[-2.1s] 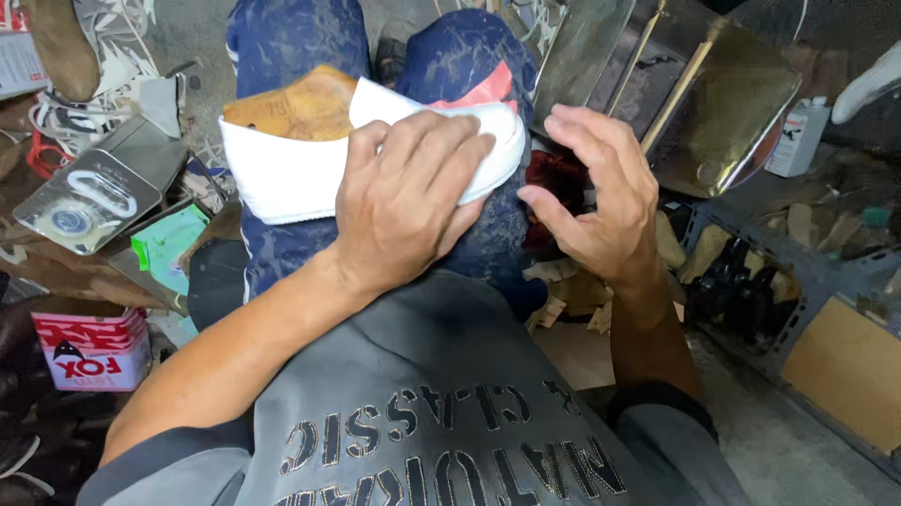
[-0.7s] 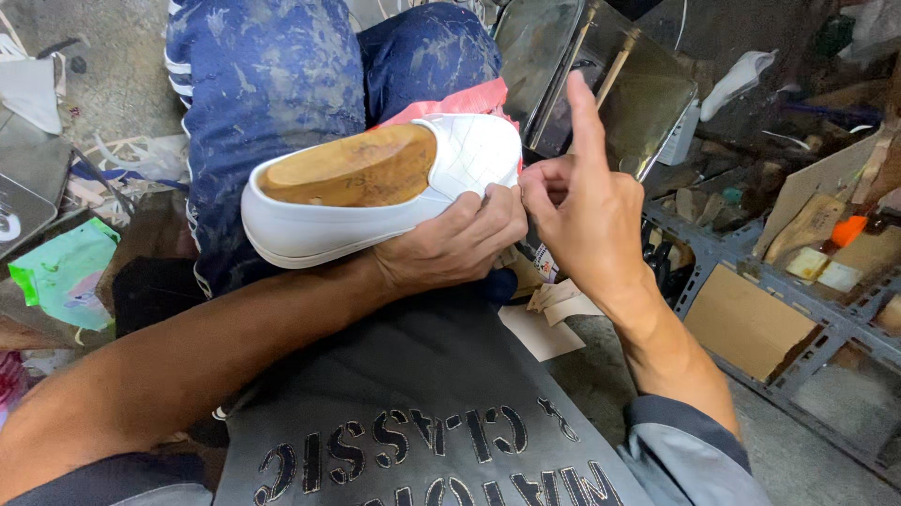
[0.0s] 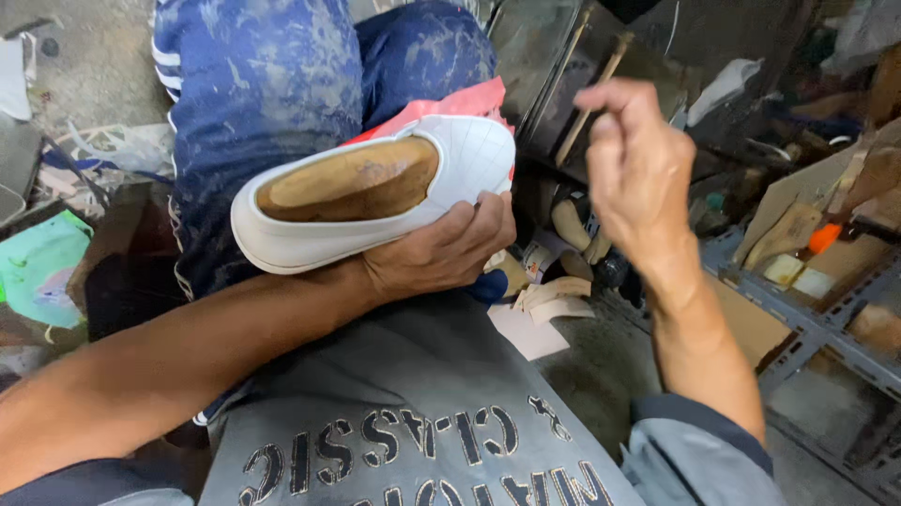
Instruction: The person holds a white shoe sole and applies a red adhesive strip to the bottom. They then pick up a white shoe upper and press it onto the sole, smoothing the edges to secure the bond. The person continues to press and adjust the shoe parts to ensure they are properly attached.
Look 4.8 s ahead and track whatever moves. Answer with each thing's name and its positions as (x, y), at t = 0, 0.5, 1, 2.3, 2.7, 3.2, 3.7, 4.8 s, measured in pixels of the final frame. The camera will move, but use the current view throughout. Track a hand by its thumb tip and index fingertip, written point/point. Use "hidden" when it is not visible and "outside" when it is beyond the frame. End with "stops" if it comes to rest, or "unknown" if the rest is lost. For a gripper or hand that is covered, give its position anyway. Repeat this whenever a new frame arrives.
white shoe on a wooden last with sole and red strip: (373, 191) (376, 197) (375, 190) (371, 209) (370, 201) (369, 205) (363, 205) (363, 195)
left hand: (483, 239)/(502, 206) (488, 242)/(503, 210) (485, 234)/(496, 199) (474, 246)/(489, 209) (480, 247)/(493, 208) (478, 247)/(484, 204) stops
right hand: (607, 129)/(586, 103) (528, 192)/(554, 103) (567, 123)/(561, 49) (628, 91)/(619, 57) (512, 181)/(551, 107) (506, 180)/(501, 92) (525, 168)/(548, 95) (515, 172)/(514, 157)

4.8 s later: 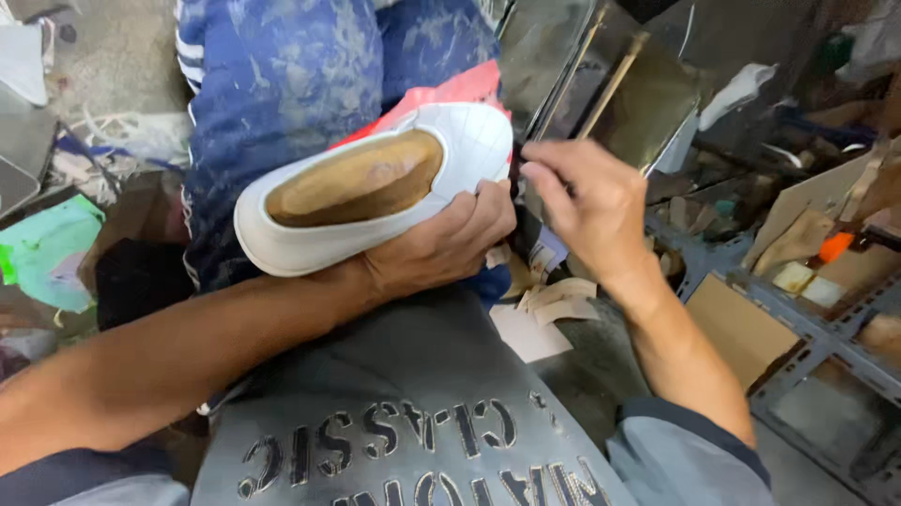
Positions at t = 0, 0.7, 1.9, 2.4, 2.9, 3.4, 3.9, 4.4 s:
right hand: (526, 168)/(525, 153) (511, 161)/(521, 165) (513, 162)/(517, 166) (509, 174)/(510, 164) (517, 167)/(522, 166) (510, 173)/(507, 166) (516, 163)/(522, 169) (514, 167)/(511, 169)

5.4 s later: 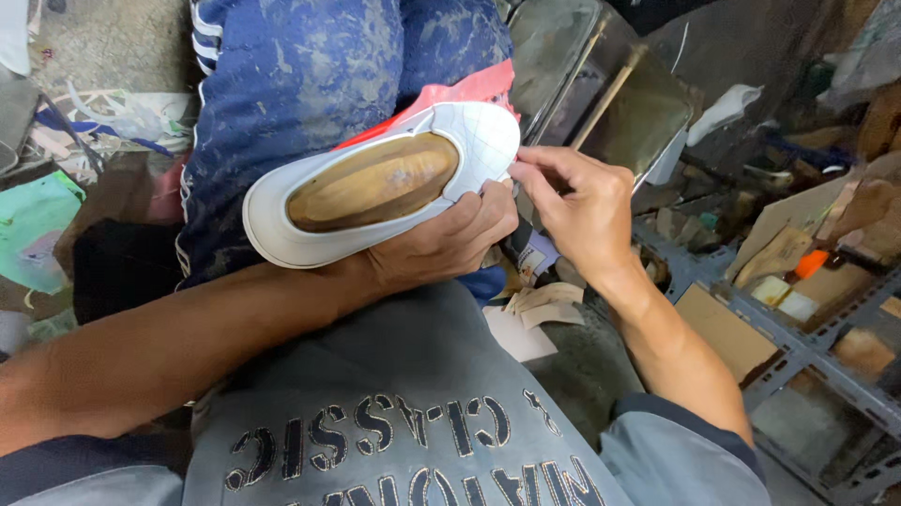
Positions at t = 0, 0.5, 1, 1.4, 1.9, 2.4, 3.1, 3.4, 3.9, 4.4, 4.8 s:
right hand: (513, 172)/(516, 160) (522, 166)/(530, 176) (522, 156)/(528, 152) (513, 173)/(512, 169) (524, 159)/(527, 165) (561, 141)/(569, 120) (527, 154)/(526, 157) (521, 151)/(525, 156) (522, 153)/(523, 144) (523, 151)/(530, 157) (532, 143)/(540, 143)

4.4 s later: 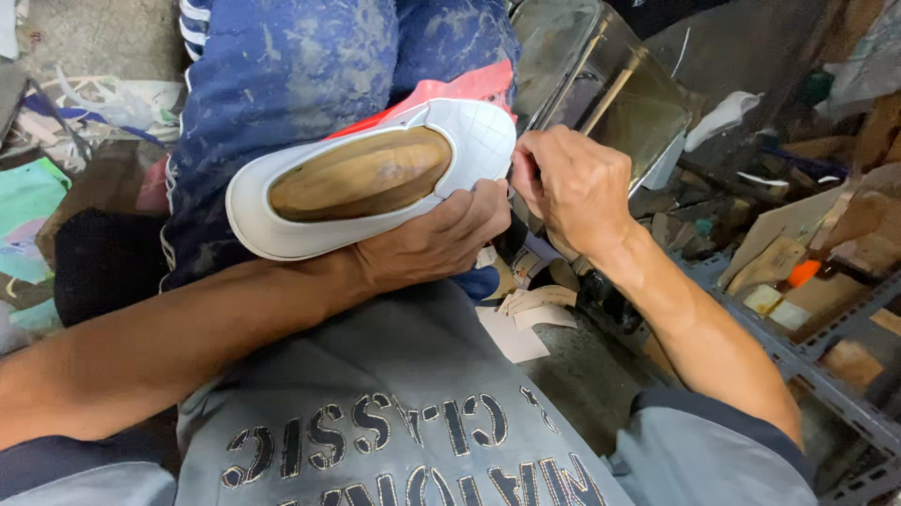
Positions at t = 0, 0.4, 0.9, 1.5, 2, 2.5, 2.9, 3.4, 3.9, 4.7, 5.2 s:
white shoe on a wooden last with sole and red strip: (372, 179) (377, 175) (378, 174) (375, 171) (397, 144) (403, 136) (401, 142) (396, 147) (447, 177) (504, 254) (470, 254)
left hand: (487, 233)/(501, 197) (493, 234)/(502, 191) (489, 241)/(515, 195) (496, 243)/(526, 215) (459, 213)/(459, 129) (438, 201)/(461, 151) (448, 223)/(451, 142) (448, 229)/(437, 133) (460, 260)/(475, 189) (460, 364)/(446, 337) (420, 329)/(392, 285)
right hand: (523, 157)/(530, 162) (532, 149)/(540, 149) (562, 160)/(571, 128) (555, 157)/(535, 185) (483, 211)/(526, 141) (489, 194)/(532, 178) (478, 204)/(514, 126) (480, 201)/(517, 122) (491, 215)/(562, 137) (491, 343)/(592, 270) (464, 376)/(538, 246)

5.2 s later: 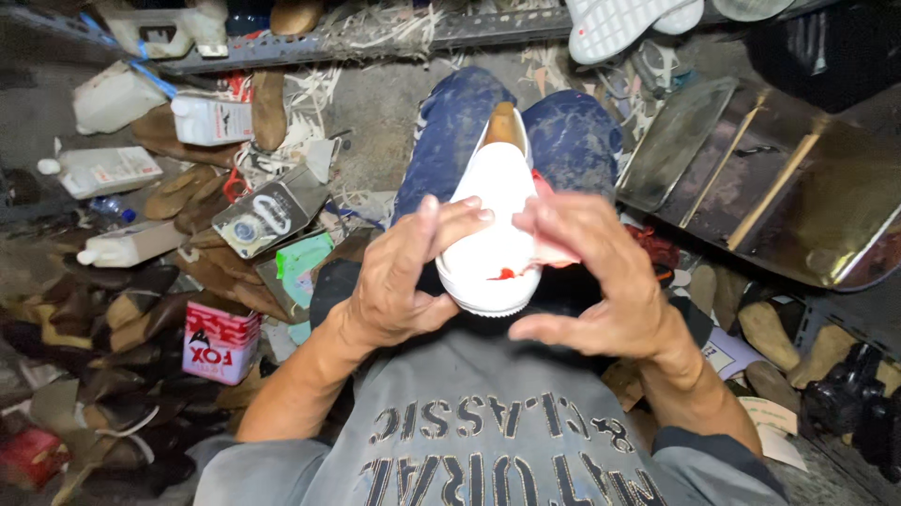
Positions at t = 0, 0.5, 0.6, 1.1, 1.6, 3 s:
white shoe on a wooden last with sole and red strip: (493, 218) (466, 206) (453, 196) (439, 194) (459, 205) (478, 218)
left hand: (475, 285)/(426, 211) (448, 277)/(439, 218) (425, 275)/(408, 208) (414, 278)/(387, 217) (422, 282)/(435, 230) (453, 299)/(473, 241)
right hand: (512, 335)/(544, 215) (510, 277)/(506, 220) (506, 238)/(509, 180) (489, 218)/(490, 171) (497, 235)/(495, 235) (507, 304)/(495, 250)

